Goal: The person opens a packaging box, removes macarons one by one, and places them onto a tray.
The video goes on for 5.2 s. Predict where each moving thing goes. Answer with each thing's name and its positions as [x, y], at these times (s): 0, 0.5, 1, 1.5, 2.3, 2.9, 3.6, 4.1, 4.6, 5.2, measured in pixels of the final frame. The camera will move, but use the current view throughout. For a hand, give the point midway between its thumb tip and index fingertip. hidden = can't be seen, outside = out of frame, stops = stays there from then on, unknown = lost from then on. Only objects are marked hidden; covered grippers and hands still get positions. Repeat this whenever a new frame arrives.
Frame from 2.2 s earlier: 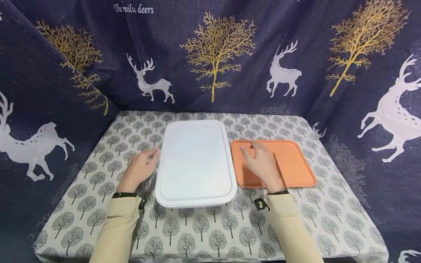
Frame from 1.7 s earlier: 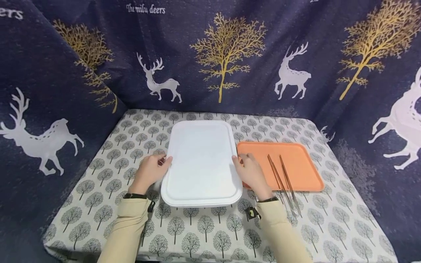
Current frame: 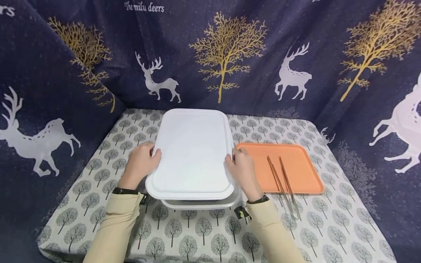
white box lid: [192, 153] [176, 154] [156, 160] [139, 163] [125, 165] [117, 165] [127, 172] [127, 168] stops
left hand: [153, 154] [139, 155] [118, 156] [97, 160] [82, 162] [71, 162] [88, 172] unknown
right hand: [228, 159] [214, 157] [194, 159] [177, 163] [159, 168] [152, 168] [145, 183] [154, 172] [210, 157] [267, 162]

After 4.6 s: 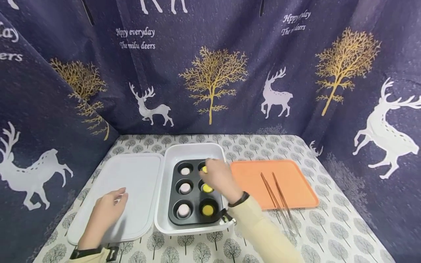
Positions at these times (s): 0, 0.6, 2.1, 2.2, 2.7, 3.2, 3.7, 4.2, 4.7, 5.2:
metal tongs: [278, 202] hidden [274, 197] [274, 197] [275, 189] [259, 166] [226, 163] [202, 165] [197, 169] [198, 171]
left hand: [123, 191] [151, 198] [153, 203] [153, 203] [153, 203] [151, 203] [152, 203] stops
right hand: [202, 174] [257, 175] [277, 207] [278, 208] [280, 196] [265, 173] [231, 168] [210, 170] [207, 176] [206, 180]

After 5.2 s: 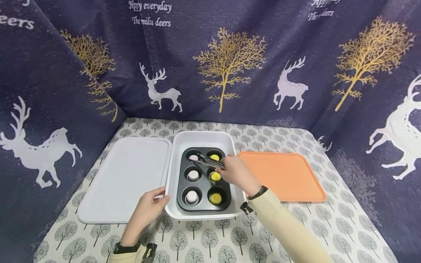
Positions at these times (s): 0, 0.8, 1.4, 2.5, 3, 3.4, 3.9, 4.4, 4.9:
metal tongs: [212, 162] [214, 166] [217, 162] [237, 154] [261, 156] [275, 162] [276, 169] [278, 170] [279, 167]
pink macaron: [193, 158] [197, 157] [197, 152] [217, 143] [240, 143] [255, 150] [259, 159] stops
right hand: [218, 171] [218, 169] [223, 168] [241, 163] [266, 168] [279, 175] [281, 180] [283, 181] [284, 178]

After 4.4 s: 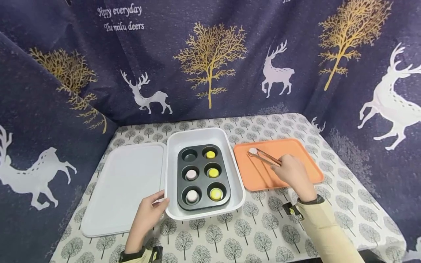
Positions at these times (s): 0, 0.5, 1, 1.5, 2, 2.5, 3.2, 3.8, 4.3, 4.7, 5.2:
metal tongs: [270, 159] [270, 155] [260, 153] [245, 156] [233, 160] [219, 167] [207, 178] [206, 179] [209, 179] [210, 175] [226, 168]
pink macaron: [191, 174] [191, 174] [191, 174] [191, 174] [191, 174] [191, 174] [191, 174] [189, 175] [190, 173] [189, 169] [202, 158]
right hand: [276, 169] [276, 166] [266, 162] [252, 163] [240, 169] [228, 173] [216, 183] [215, 187] [216, 186] [217, 180] [233, 174]

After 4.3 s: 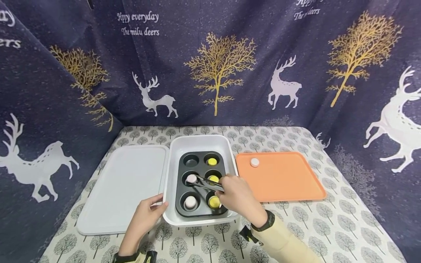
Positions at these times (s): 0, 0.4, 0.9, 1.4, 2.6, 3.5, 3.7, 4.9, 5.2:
metal tongs: [212, 186] [213, 182] [229, 177] [257, 174] [280, 188] [279, 187] [279, 187] [247, 173] [229, 177]
pink macaron: [191, 178] [191, 174] [204, 164] [230, 159] [257, 174] stops
right hand: [219, 194] [220, 188] [236, 183] [262, 181] [285, 195] [285, 194] [285, 195] [254, 180] [236, 185]

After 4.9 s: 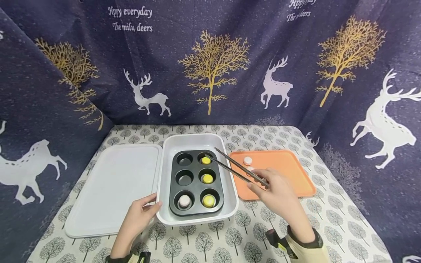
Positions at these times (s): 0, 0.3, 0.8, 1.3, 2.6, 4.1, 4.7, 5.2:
metal tongs: [242, 171] [224, 175] [214, 194] [209, 206] [216, 201] [277, 191] [279, 199] [278, 199]
pink macaron: [184, 200] [184, 200] [184, 200] [184, 200] [189, 190] [250, 173] [254, 183] [254, 185]
right hand: [248, 178] [231, 183] [222, 201] [218, 213] [225, 207] [284, 200] [286, 208] [285, 208]

